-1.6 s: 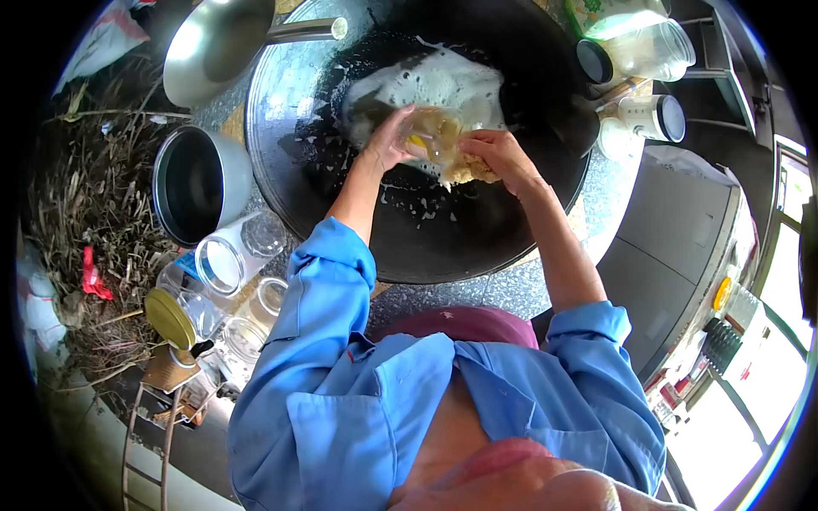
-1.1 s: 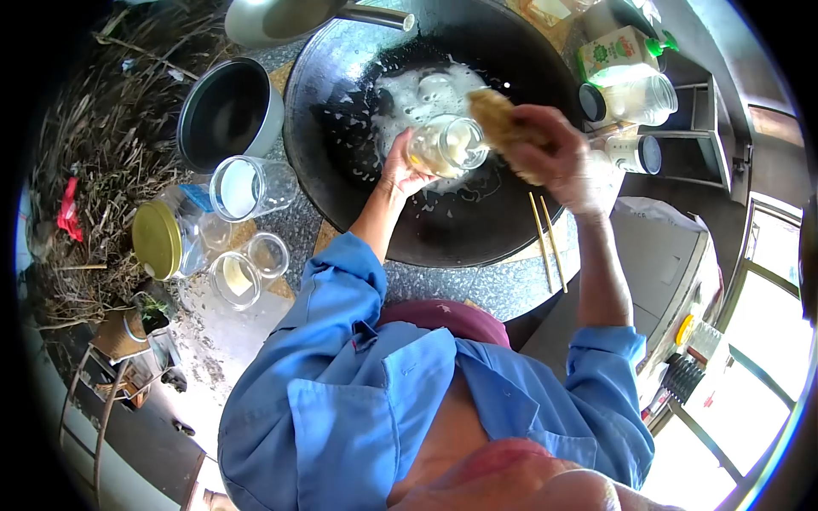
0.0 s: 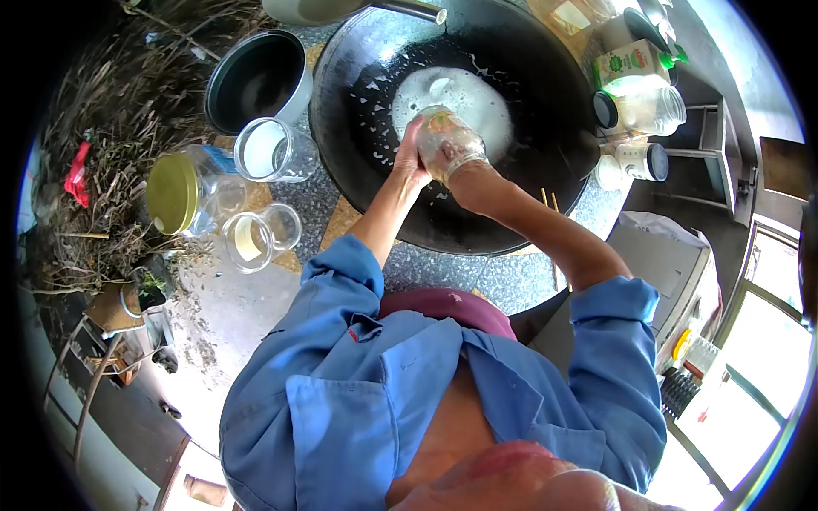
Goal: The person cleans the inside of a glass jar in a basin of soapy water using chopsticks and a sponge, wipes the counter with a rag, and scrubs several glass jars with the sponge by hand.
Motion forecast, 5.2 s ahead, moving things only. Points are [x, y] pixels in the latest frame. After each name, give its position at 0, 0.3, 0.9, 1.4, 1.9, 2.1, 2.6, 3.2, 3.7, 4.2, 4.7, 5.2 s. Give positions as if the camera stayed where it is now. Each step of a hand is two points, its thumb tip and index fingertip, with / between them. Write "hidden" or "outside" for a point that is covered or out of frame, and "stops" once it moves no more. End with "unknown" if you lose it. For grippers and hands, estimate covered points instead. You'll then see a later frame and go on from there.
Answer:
clear glass jar with yellow label: [449, 144] [443, 139] [452, 150] [442, 165] [443, 166] [457, 174] [469, 188] [462, 174] [456, 181] [446, 172] [467, 165] [462, 166]
yellowish-brown sponge: [441, 132] [438, 133] [457, 153] [441, 176] [451, 180] [457, 189] [463, 187] [470, 163] [470, 175] [454, 159] [487, 160] [475, 152]
left hand: [418, 113]/[444, 117] [411, 107]/[442, 107] [409, 122]/[441, 115] [405, 144]/[430, 137] [405, 135]/[443, 131] [434, 137]/[471, 145] [451, 159]/[450, 152] [477, 191]/[489, 172] [465, 149]/[472, 154] [463, 178]/[463, 164] [489, 168]/[495, 149] [480, 172]/[482, 165]
right hand: [447, 160]/[436, 147] [468, 185]/[447, 162] [450, 197]/[452, 170] [463, 191]/[439, 175] [487, 200]/[479, 171] [501, 146]/[472, 148] [493, 162]/[462, 156] [501, 155]/[470, 146] [499, 164]/[470, 152] [488, 152]/[462, 148] [509, 155]/[480, 142] [505, 148]/[477, 139]

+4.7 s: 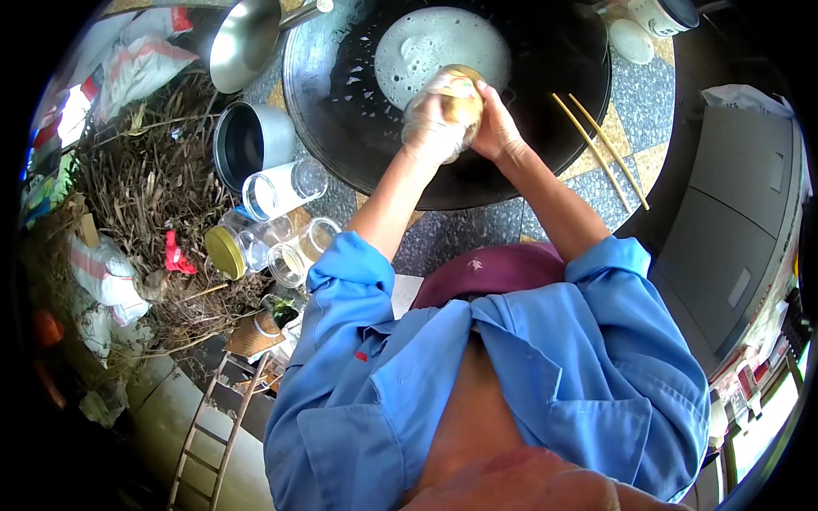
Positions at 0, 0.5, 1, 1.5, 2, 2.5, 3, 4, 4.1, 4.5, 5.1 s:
clear glass jar with yellow label: [445, 112] [446, 114] [453, 114] [448, 124] [447, 132] [449, 128] [462, 120] [457, 137] [461, 140] [464, 138] [452, 121]
yellowish-brown sponge: [460, 97] [453, 92] [464, 107] [457, 108] [464, 132] [466, 116] [468, 101] [464, 128] [473, 130] [476, 120] [462, 112]
left hand: [467, 104]/[462, 81] [470, 110]/[470, 101] [452, 92]/[464, 92] [470, 131]/[469, 112] [457, 105]/[465, 91] [470, 132]/[469, 111] [443, 92]/[470, 92] [444, 107]/[465, 103] [462, 113]/[473, 102] [501, 139]/[495, 131] [449, 96]/[470, 89]
right hand: [479, 79]/[449, 81] [476, 73]/[451, 78] [484, 75]/[456, 79] [476, 83]/[457, 93] [475, 84]/[445, 93] [479, 82]/[458, 85] [499, 90]/[465, 87] [499, 112]/[463, 106] [499, 109]/[463, 104] [512, 107]/[469, 105] [507, 101]/[475, 88]

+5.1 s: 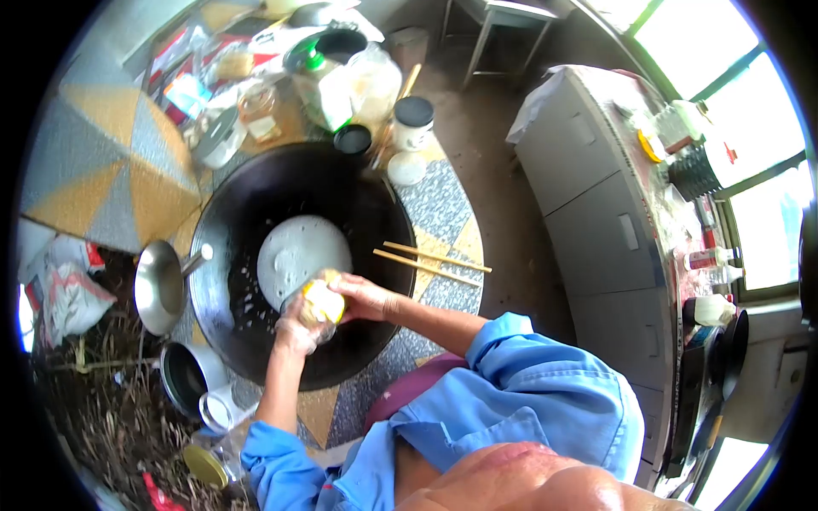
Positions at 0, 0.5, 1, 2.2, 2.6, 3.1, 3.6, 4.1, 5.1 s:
clear glass jar with yellow label: [313, 309] [332, 309] [318, 311] [325, 334] [317, 332] [327, 335] [323, 334] [326, 340] [324, 332]
yellowish-brown sponge: [320, 300] [343, 296] [320, 304] [336, 324] [330, 324] [329, 316] [333, 332] [329, 326] [330, 319]
left hand: [306, 294]/[317, 281] [344, 308]/[343, 300] [312, 302]/[315, 286] [342, 327]/[341, 307] [326, 318]/[332, 306] [344, 321]/[343, 314] [322, 312]/[330, 305] [346, 330]/[346, 315] [336, 336]/[339, 324]
right hand: [335, 277]/[318, 279] [343, 261]/[323, 274] [331, 277]/[313, 271] [329, 295]/[319, 311] [324, 294]/[313, 302] [331, 294]/[314, 304] [333, 290]/[317, 301] [322, 300]/[311, 311] [326, 290]/[312, 304]

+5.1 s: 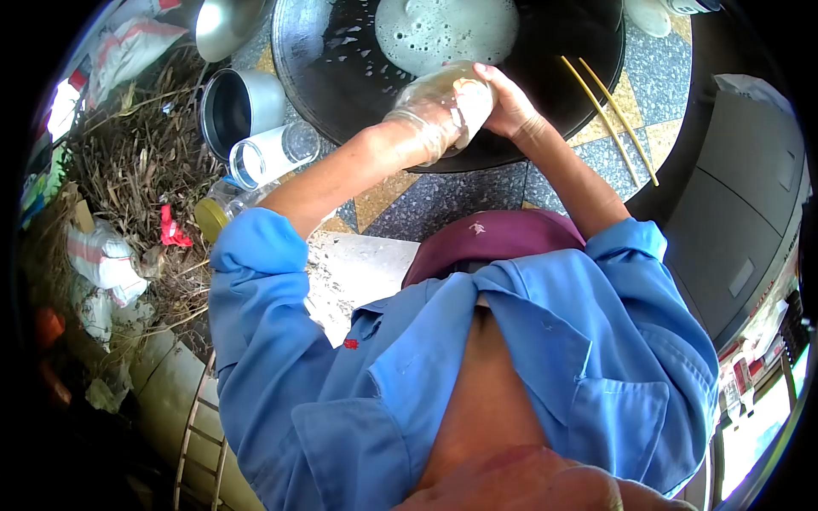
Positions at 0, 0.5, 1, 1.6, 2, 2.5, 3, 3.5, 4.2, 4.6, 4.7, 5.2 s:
clear glass jar with yellow label: [444, 110] [425, 110] [429, 107] [426, 92] [412, 66] [429, 56] [418, 54] [437, 39] [393, 36] [402, 38] [404, 37] [413, 30]
yellowish-brown sponge: [461, 100] [444, 110] [433, 120] [405, 106] [415, 83] [437, 82] [448, 64] [459, 49] [396, 78] stops
left hand: [457, 124]/[469, 112] [433, 130]/[444, 110] [418, 119]/[439, 99] [407, 78]/[417, 79] [422, 87]/[424, 78] [448, 90]/[447, 81] [440, 73]/[431, 66] [456, 81]/[467, 69] [365, 59]/[328, 19] [381, 39]/[360, 30] [380, 37]/[365, 35] [392, 18]/[384, 27]
right hand: [478, 63]/[445, 69] [458, 63]/[425, 65] [461, 55]/[432, 56] [458, 61]/[423, 61] [458, 50]/[430, 47] [479, 34]/[442, 35] [436, 33]/[439, 40] [451, 34]/[455, 28] [418, 43]/[394, 54] [427, 16]/[417, 20] [438, 11]/[427, 13] [437, 6]/[435, 16]

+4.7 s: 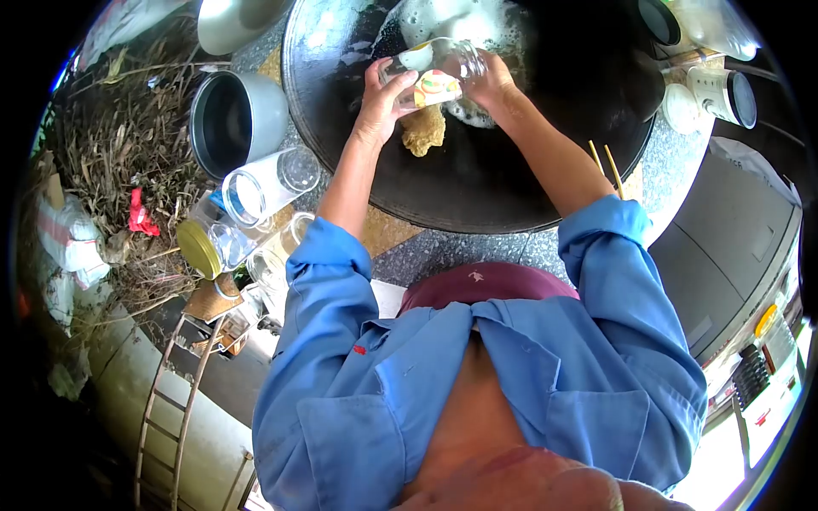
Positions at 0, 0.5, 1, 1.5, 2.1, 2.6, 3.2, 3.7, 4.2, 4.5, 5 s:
clear glass jar with yellow label: [433, 73] [442, 64] [472, 63] [490, 84] [479, 120] [472, 137] [474, 167] [462, 169] [436, 154] [446, 151] [427, 124]
yellowish-brown sponge: [423, 129] [423, 129] [423, 129] [436, 123] [438, 165] [430, 162] stops
left hand: [414, 74]/[391, 60] [427, 49]/[410, 52] [455, 54]/[443, 56] [453, 145]/[454, 132] [446, 155]/[438, 130] [438, 160]/[443, 139] [434, 178]/[464, 157] [415, 180]/[456, 153] [400, 155]/[433, 131] [409, 149]/[448, 125] [404, 154]/[373, 122]
right hand: [474, 51]/[461, 49] [474, 43]/[467, 52] [506, 35]/[500, 47] [499, 38]/[507, 56] [467, 93]/[481, 87] [455, 116]/[475, 109] [469, 150]/[479, 137] [471, 162]/[466, 146] [440, 168]/[437, 153] [451, 164]/[449, 150] [463, 66]/[438, 64]

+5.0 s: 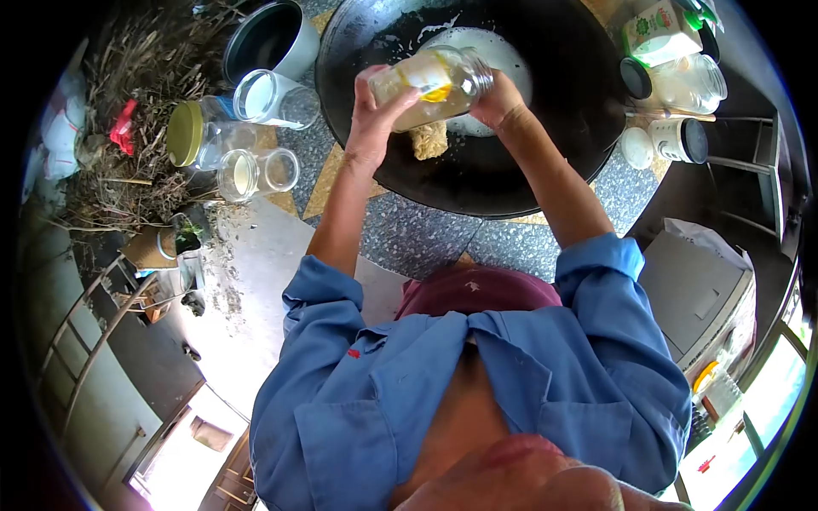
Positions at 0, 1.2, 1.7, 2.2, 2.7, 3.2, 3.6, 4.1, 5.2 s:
clear glass jar with yellow label: [429, 88] [451, 133] [458, 145] [388, 59] [411, 77] [465, 98] [422, 105] [414, 111] [446, 107]
yellowish-brown sponge: [428, 139] hidden hidden [431, 95] [467, 80] [423, 56] [448, 71] [454, 91] [464, 74]
left hand: [411, 89]/[393, 69] [434, 123]/[402, 102] [426, 102]/[427, 121] [363, 72]/[371, 70] [403, 93]/[404, 90] [428, 100]/[431, 90] [405, 125]/[401, 117] [387, 122]/[395, 121] [415, 123]/[420, 110]
right hand: [470, 60]/[452, 56] [437, 65]/[449, 83] [422, 74]/[419, 96] [438, 121]/[420, 108] [468, 91]/[461, 86] [415, 78]/[415, 73] [444, 68]/[449, 73] [456, 92]/[451, 88] [484, 72]/[462, 77]

